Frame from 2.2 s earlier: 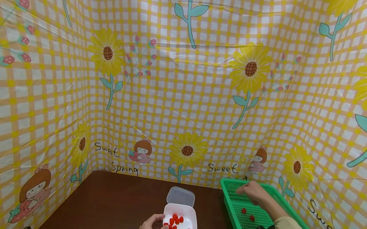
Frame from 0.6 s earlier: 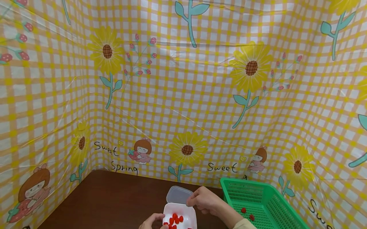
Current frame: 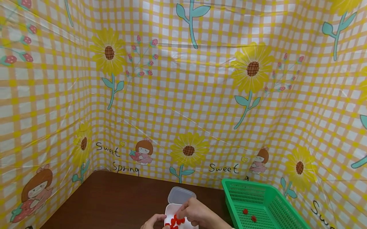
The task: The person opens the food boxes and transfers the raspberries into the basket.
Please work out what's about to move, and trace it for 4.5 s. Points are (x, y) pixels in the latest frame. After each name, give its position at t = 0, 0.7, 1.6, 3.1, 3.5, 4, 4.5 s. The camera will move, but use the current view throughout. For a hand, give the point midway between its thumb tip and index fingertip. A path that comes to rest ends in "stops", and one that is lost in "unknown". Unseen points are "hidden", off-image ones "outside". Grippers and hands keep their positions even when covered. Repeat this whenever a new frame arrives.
red raspberry: hidden hidden hidden (168, 222) (172, 213) (183, 202) (195, 193)
right hand: (187, 214) (181, 220) (178, 225) (181, 220) (184, 213) (194, 202) (207, 192)

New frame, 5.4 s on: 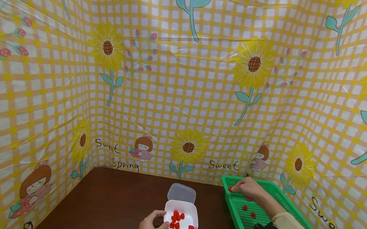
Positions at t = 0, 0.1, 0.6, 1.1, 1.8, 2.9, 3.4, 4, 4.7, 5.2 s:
red raspberry: (230, 190) (232, 190) (243, 200) (250, 214) (249, 223) stops
right hand: (241, 188) (244, 189) (258, 197) (262, 207) (262, 209) (223, 190) (208, 199) (194, 210) (187, 219) (182, 221)

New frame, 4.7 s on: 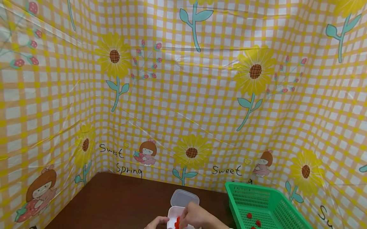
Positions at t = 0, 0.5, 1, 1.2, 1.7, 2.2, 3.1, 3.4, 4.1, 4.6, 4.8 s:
red raspberry: hidden hidden hidden hidden hidden hidden hidden hidden (186, 210) (201, 199) (209, 197)
right hand: (190, 224) (186, 226) (186, 227) (185, 226) (184, 227) (183, 228) (184, 228) (183, 224) (196, 208) (213, 199) (222, 195)

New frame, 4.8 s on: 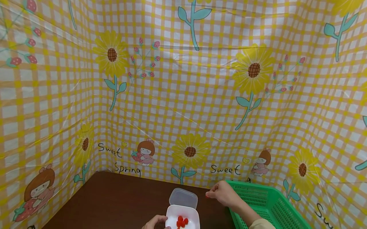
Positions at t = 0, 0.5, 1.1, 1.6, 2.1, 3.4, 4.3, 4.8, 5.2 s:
red raspberry: (207, 195) (222, 194) (242, 199) (247, 208) (249, 215) (249, 218) stops
right hand: (220, 194) (235, 190) (255, 196) (260, 203) (261, 210) (241, 194) (210, 208) (202, 219) (202, 223)

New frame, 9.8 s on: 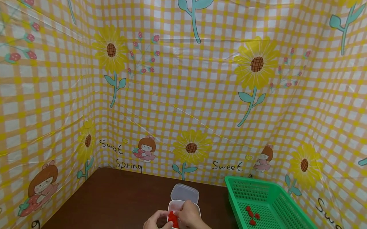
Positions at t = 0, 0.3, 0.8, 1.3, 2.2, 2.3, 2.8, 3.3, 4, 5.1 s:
red raspberry: hidden hidden hidden hidden (182, 204) (185, 202) (203, 191) (224, 190) (249, 196) (262, 218)
right hand: (186, 212) (186, 213) (186, 215) (186, 214) (192, 204) (195, 201) (212, 189) (233, 187) (263, 195) (274, 212)

